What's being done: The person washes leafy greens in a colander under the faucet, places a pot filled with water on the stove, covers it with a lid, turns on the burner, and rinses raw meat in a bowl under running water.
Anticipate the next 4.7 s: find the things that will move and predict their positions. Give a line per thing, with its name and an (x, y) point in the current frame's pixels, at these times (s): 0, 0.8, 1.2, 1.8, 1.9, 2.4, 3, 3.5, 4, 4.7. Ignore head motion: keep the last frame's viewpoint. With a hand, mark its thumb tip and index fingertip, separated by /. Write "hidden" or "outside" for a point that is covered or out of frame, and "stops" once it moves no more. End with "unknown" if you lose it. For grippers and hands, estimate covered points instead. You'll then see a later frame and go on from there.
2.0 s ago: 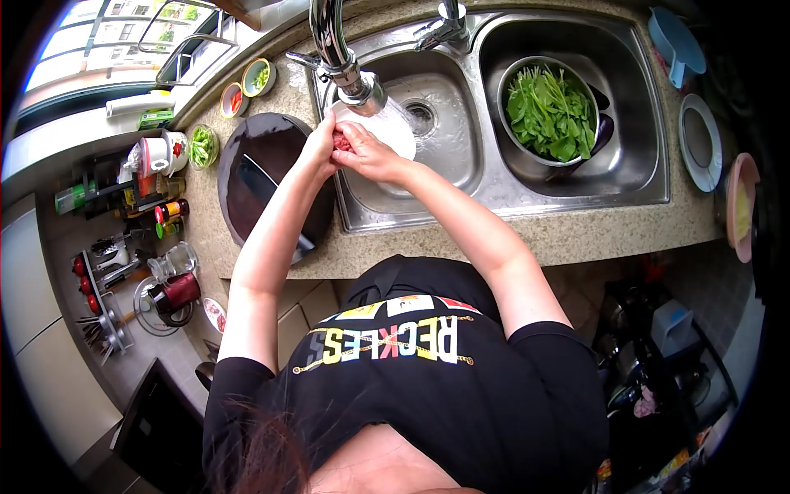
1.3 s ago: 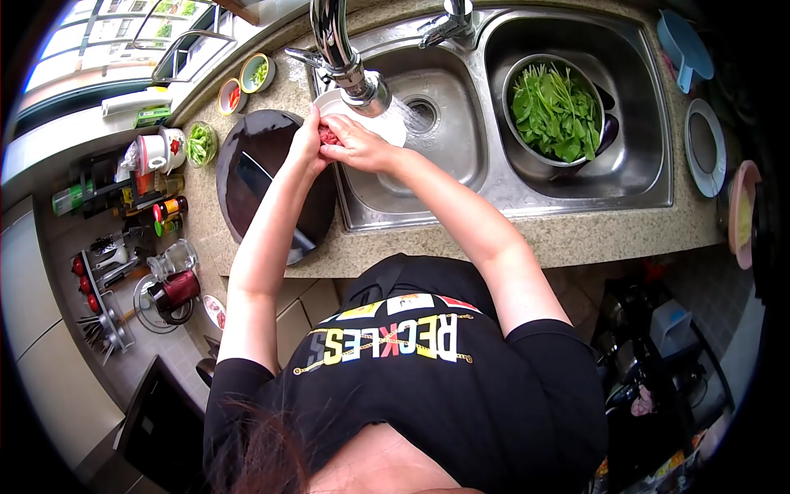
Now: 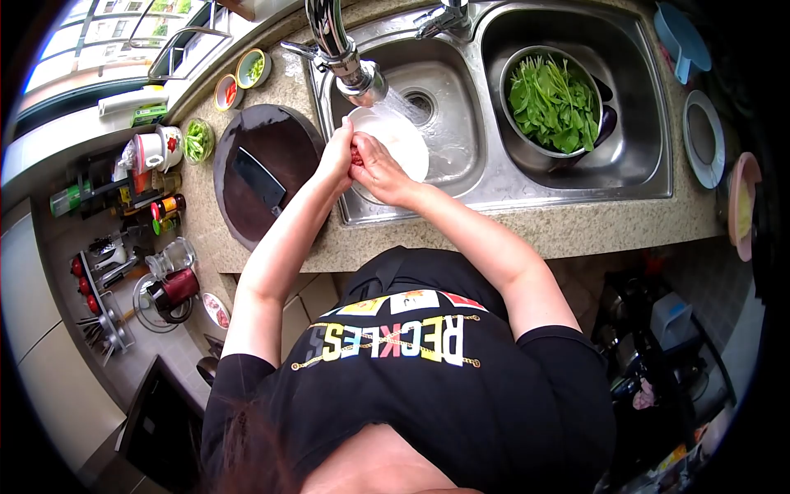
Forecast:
white bowl: (386, 149) (385, 146) (379, 154) (369, 152) (368, 152) (369, 155) (368, 155) (355, 148) stops
raw red meat: (357, 156) (353, 168) (349, 175) (351, 175) (349, 174) (341, 168) (337, 168) (338, 176) (332, 158) (330, 161)
left hand: (344, 118)/(365, 134) (332, 134)/(360, 135) (328, 142)/(352, 143) (323, 156)/(339, 148) (323, 157)/(338, 150) (329, 156)/(340, 151) (327, 159)/(337, 152) (316, 164)/(322, 149) (321, 158)/(329, 147) (320, 158)/(330, 149)
right hand: (351, 169)/(350, 138) (340, 188)/(349, 143) (338, 196)/(343, 152) (346, 179)/(371, 144) (341, 181)/(360, 147) (340, 176)/(339, 156) (337, 180)/(335, 158) (339, 178)/(358, 148) (330, 170)/(338, 145) (329, 174)/(330, 151)

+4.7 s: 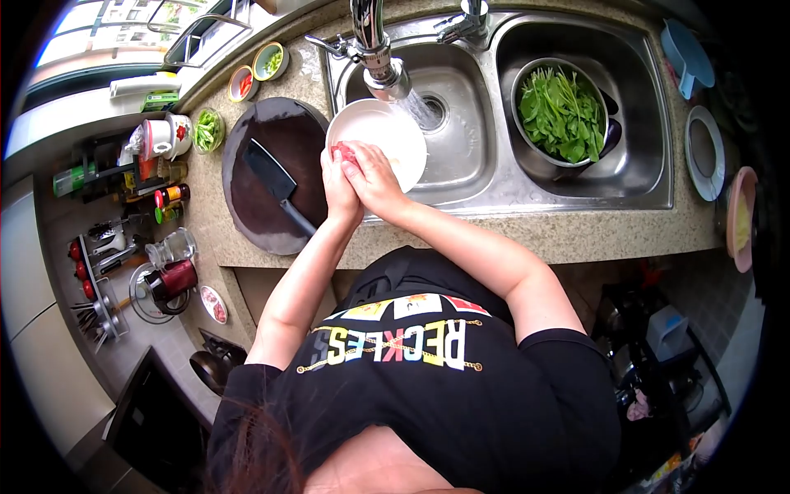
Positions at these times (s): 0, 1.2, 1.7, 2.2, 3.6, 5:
white bowl: (377, 144) (374, 139) (367, 138) (368, 140) (400, 113) (415, 99)
raw red meat: (347, 154) (351, 137) (348, 136) (348, 141) hidden hidden
left hand: (337, 151)/(347, 144) (339, 131)/(351, 133) (338, 128)/(340, 122) (340, 134)/(340, 123) (364, 100)/(374, 104) (393, 94)/(392, 87)
right hand: (345, 167)/(347, 145) (353, 143)/(343, 131) (351, 142)/(339, 127) (351, 147)/(339, 132) (372, 113)/(361, 110) (399, 95)/(386, 84)

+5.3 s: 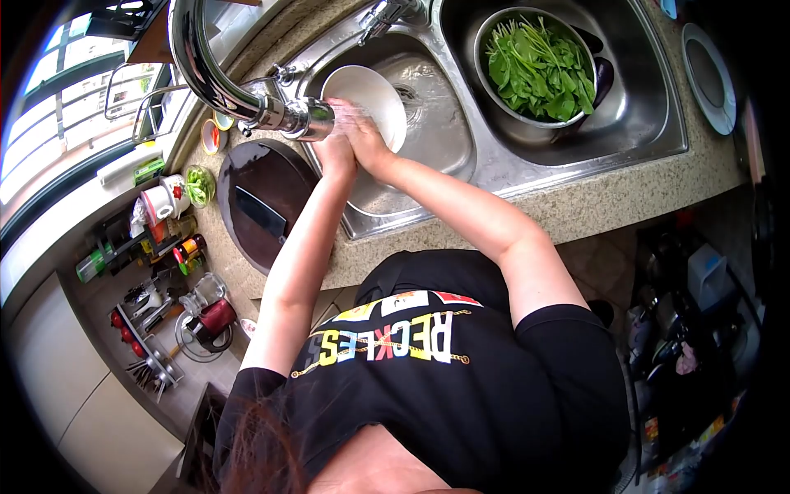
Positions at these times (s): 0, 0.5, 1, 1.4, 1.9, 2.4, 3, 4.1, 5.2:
white bowl: (364, 109) (366, 106) (367, 107) (368, 104) (354, 95) (341, 108) (357, 162) (355, 165) (351, 172)
raw red meat: hidden hidden hidden hidden hidden hidden (332, 164) (333, 168) (328, 180)
left hand: (340, 110)/(334, 103) (334, 106)/(338, 101) (338, 108)/(338, 102) (339, 104)/(342, 101) (323, 105)/(328, 98) (316, 117)/(318, 111) (318, 161)/(333, 161) (321, 166)/(329, 159) (317, 182)/(325, 173)
right hand: (341, 115)/(329, 103) (343, 110)/(332, 100) (342, 109)/(331, 101) (342, 106)/(333, 98) (319, 105)/(316, 90) (319, 133)/(308, 118) (331, 167)/(326, 160) (331, 165)/(330, 165) (326, 186)/(324, 179)

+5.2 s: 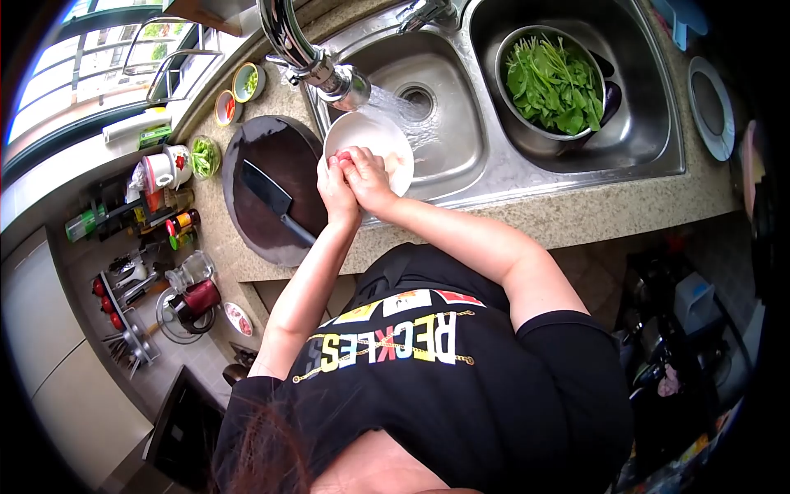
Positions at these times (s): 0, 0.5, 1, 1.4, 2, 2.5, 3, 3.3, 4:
white bowl: (369, 154) (360, 160) (354, 155) (352, 153) (363, 164) (351, 163) (352, 160) (358, 157) (336, 156)
raw red meat: (344, 159) (334, 163) (331, 160) (335, 157) (333, 173) (349, 190) (343, 192) (343, 188) (311, 166)
left hand: (334, 159)/(343, 152) (326, 167)/(334, 158) (320, 161)/(327, 152) (321, 156)/(326, 148) (319, 176)/(335, 166) (305, 185)/(322, 166) (307, 184)/(323, 165) (313, 179)/(329, 163) (302, 172)/(303, 157)
right hand: (342, 164)/(341, 157) (333, 172)/(331, 163) (329, 165)/(326, 160) (328, 162)/(326, 155) (332, 182)/(332, 172) (349, 163)/(339, 152) (354, 171)/(351, 155) (350, 172)/(351, 150) (313, 175)/(306, 161)

